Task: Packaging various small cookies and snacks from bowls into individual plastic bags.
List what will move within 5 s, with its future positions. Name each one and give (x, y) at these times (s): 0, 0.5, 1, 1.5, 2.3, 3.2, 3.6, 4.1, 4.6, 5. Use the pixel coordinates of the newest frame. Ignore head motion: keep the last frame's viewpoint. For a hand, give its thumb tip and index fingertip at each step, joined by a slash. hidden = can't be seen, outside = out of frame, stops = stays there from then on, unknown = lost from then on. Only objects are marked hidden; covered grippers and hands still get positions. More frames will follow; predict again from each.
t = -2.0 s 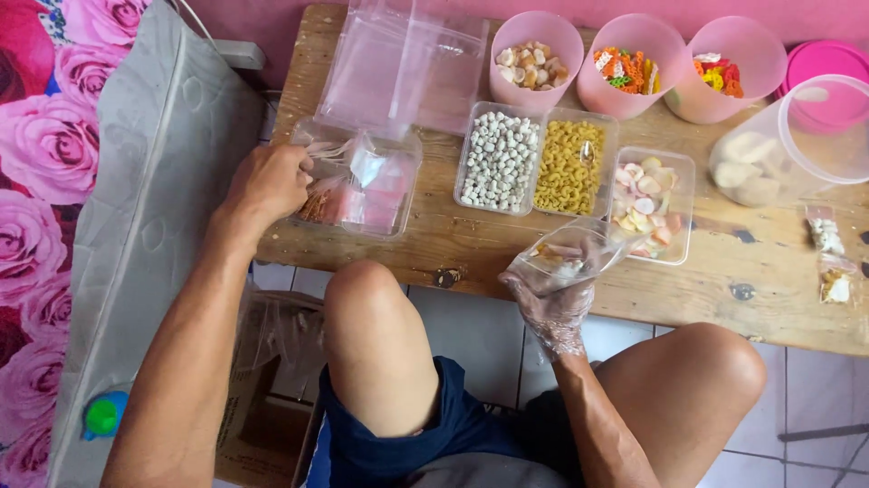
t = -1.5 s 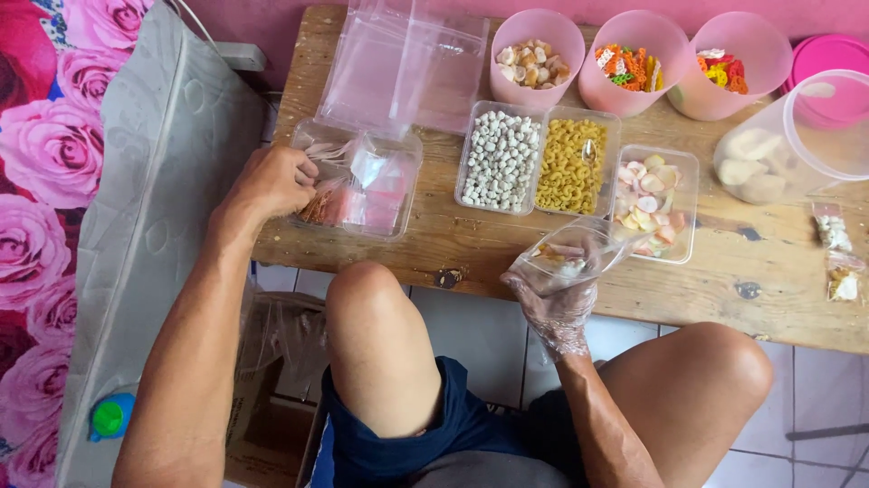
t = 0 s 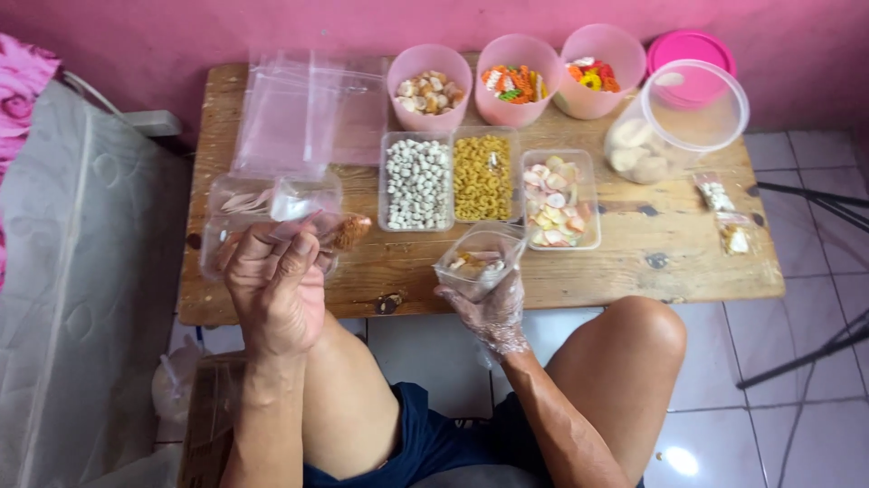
small sachet of red-brown seasoning: (326, 230) (432, 238) hidden hidden hidden hidden hidden hidden hidden hidden
left hand: (302, 242)/(297, 231) (419, 244)/(442, 235) (462, 253)/(492, 244) (480, 335)/(446, 294) (486, 329)/(461, 294) (462, 252)/(451, 218) (460, 247)/(444, 211) (460, 246)/(447, 212) (458, 247)/(449, 216) (457, 249)/(452, 231)
right hand: (429, 290)/(494, 237) (438, 286)/(502, 240) (448, 284)/(505, 235) (447, 285)/(503, 236) (447, 282)/(505, 236) (513, 248)/(517, 238) (515, 238)/(513, 235) (512, 243)/(535, 226) (513, 239)/(537, 228) (510, 247)/(540, 230)

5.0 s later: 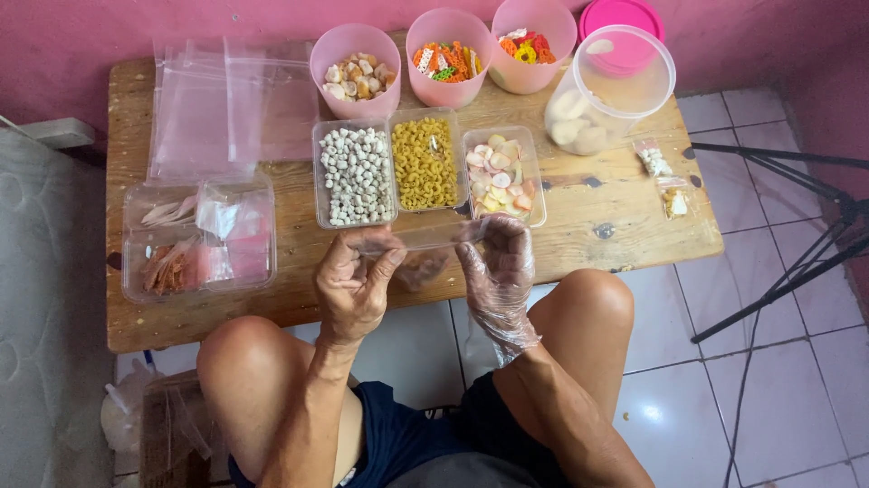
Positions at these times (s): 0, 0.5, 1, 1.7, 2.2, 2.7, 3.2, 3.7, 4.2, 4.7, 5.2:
clear plastic bag filled with mixed snacks: (421, 258) (418, 267) (358, 295) outside outside (206, 461) (181, 457) hidden hidden hidden hidden
clear zip plastic bag: hidden hidden hidden hidden hidden hidden hidden hidden (248, 96) (213, 80) (366, 244)
left hand: (399, 251)/(392, 233) (395, 256)/(382, 242) (316, 289)/(314, 280) outside outside (225, 480)/(216, 483) outside (159, 201)/(136, 202) (247, 143)/(214, 126) (183, 107)/(188, 109) (288, 242)/(303, 219)
right hand: (454, 243)/(482, 222) (450, 243)/(470, 243) (463, 259)/(477, 235) (442, 246)/(445, 228) (423, 250)/(427, 237) (412, 265)/(414, 251) (404, 278)/(409, 251) (391, 292)/(408, 273) (397, 285)/(418, 274) (402, 293)/(419, 273) (455, 240)/(468, 160)

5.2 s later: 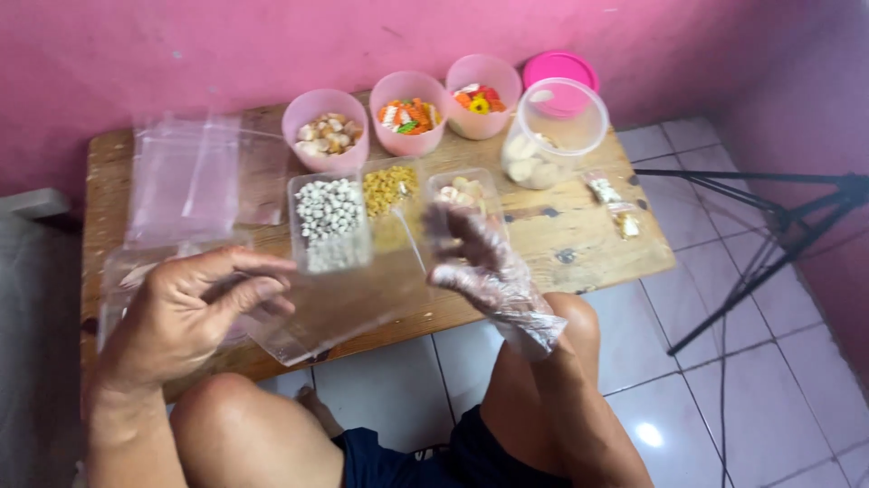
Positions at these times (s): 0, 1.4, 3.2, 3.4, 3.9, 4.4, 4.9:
clear zip plastic bag: (346, 291) (286, 230) (357, 216) (379, 225) (406, 216) (419, 252) (410, 266)
left hand: (272, 294)/(287, 273) (259, 251)/(328, 202) (412, 299)/(411, 225) (436, 307)/(422, 231) (431, 310)/(423, 239) (461, 306)/(439, 256) (462, 314)/(429, 265)
right hand: (429, 283)/(436, 210) (366, 298)/(373, 269) (445, 290)/(437, 215) (445, 283)/(432, 204) (482, 268)/(478, 196) (425, 271)/(421, 195) (434, 284)/(382, 195)

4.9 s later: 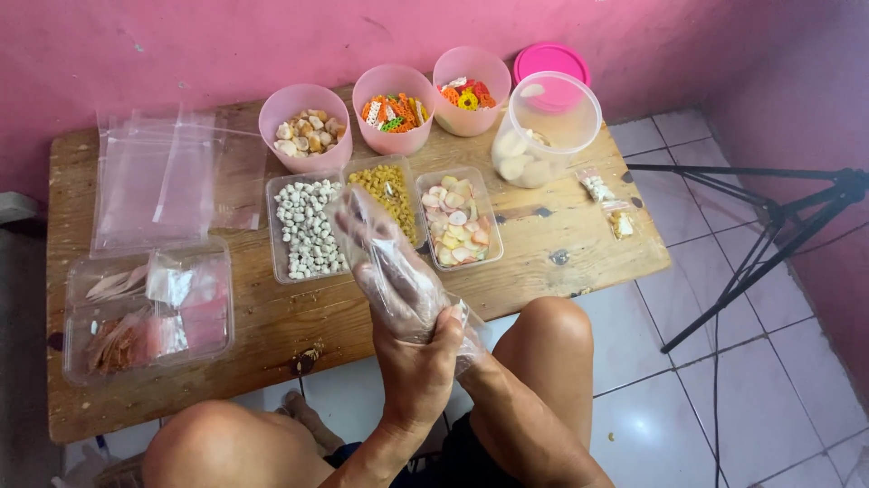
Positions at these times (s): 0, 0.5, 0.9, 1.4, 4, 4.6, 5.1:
clear zip plastic bag: (396, 274) (403, 304) (413, 305) (388, 323) (347, 289) (342, 299) (328, 272)
left hand: (452, 321)/(416, 271) (429, 302)/(391, 235) (439, 319)/(387, 234) (348, 289)/(360, 231) (314, 257)/(325, 227) (347, 339)/(313, 243) (382, 297)/(298, 231)
right hand: (422, 292)/(363, 200) (416, 261)/(411, 239) (400, 275)/(374, 253) (352, 325)/(341, 276) (410, 294)/(404, 267) (378, 353)/(405, 228) (366, 404)/(343, 254)

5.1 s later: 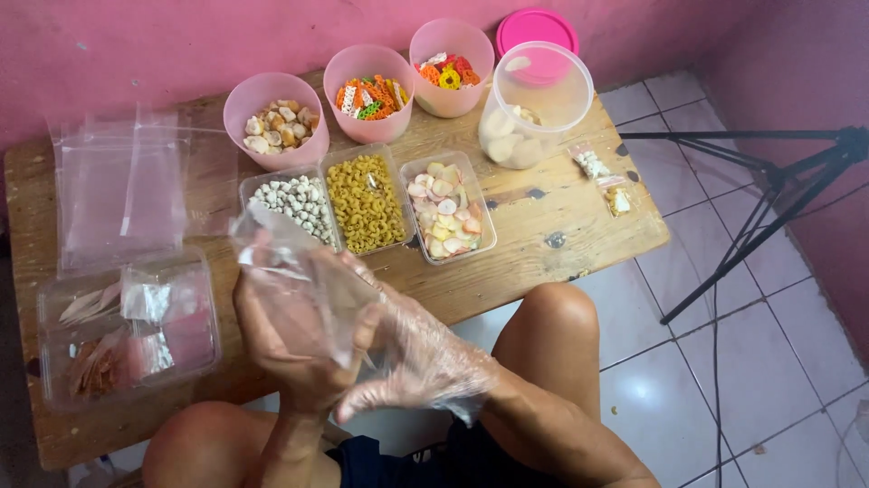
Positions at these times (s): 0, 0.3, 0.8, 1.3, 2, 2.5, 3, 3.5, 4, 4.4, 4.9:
clear zip plastic bag: (301, 285) (235, 277) (363, 262) (296, 279) (346, 231) (388, 286) (400, 273) (386, 260) (377, 248) (364, 256) (347, 251)
large oval white cracker: hidden hidden hidden hidden hidden hidden hidden hidden (536, 40) (393, 218) (347, 273)
left hand: (364, 305)/(263, 242) (216, 263)/(240, 241) (390, 286)/(308, 247) (289, 255)/(287, 252) (303, 282)/(222, 265) (404, 306)/(333, 235) (411, 317)/(350, 212) (402, 299)/(349, 210) (397, 285)/(343, 212) (397, 282)/(334, 209) (388, 271)/(290, 209)
right hand: (355, 424)/(317, 262) (364, 392)/(350, 264) (408, 305)/(407, 230) (412, 349)/(378, 262) (427, 250)/(411, 227) (437, 242)/(417, 229) (537, 79)/(529, 82) (555, 96)/(539, 77) (540, 32)/(550, 40) (407, 207)/(399, 204) (447, 87)/(442, 89)

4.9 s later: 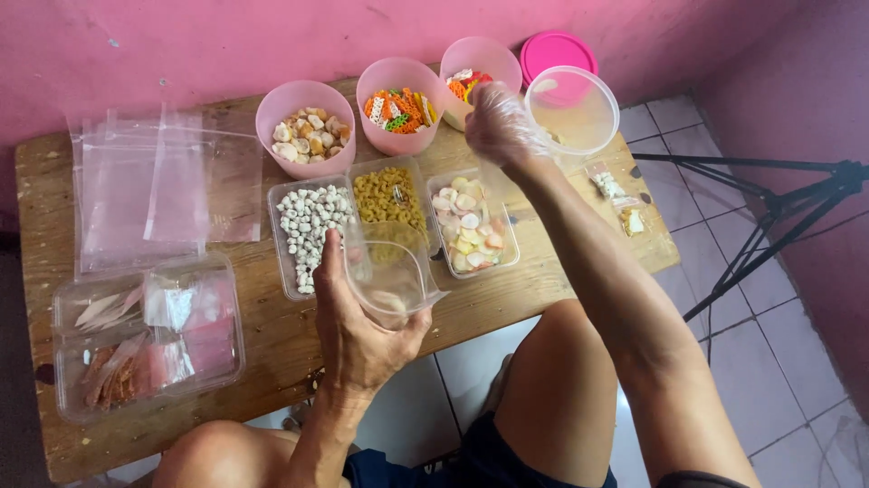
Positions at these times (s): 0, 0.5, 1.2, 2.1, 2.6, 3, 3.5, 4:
clear zip plastic bag: (387, 278) (401, 290) (313, 444) (390, 415) (382, 408) stops
pink cup of colorful flower-shaped crackers: (475, 81) (488, 40) (408, 338) (398, 313) stops
large oval white cracker: (386, 301) (396, 309) (331, 439) hidden hidden hidden hidden hidden
yellow flower-shaped cracker: hidden hidden hidden hidden (375, 412) (365, 431) stops
orange flower-shaped cracker: hidden hidden (371, 373) (371, 373) (371, 373) (371, 346) (359, 424) hidden
left hand: (424, 299)/(334, 234) (433, 309)/(349, 244) (379, 422)/(241, 398) (414, 425)/(343, 394) (412, 415)/(340, 386) stops
right hand: (476, 113)/(470, 115) (493, 67)/(477, 77) (459, 399)/(434, 383) (397, 305)/(401, 299) (386, 335)/(391, 327) (376, 346)/(390, 328) (379, 377)/(379, 376) (373, 320)/(392, 309)

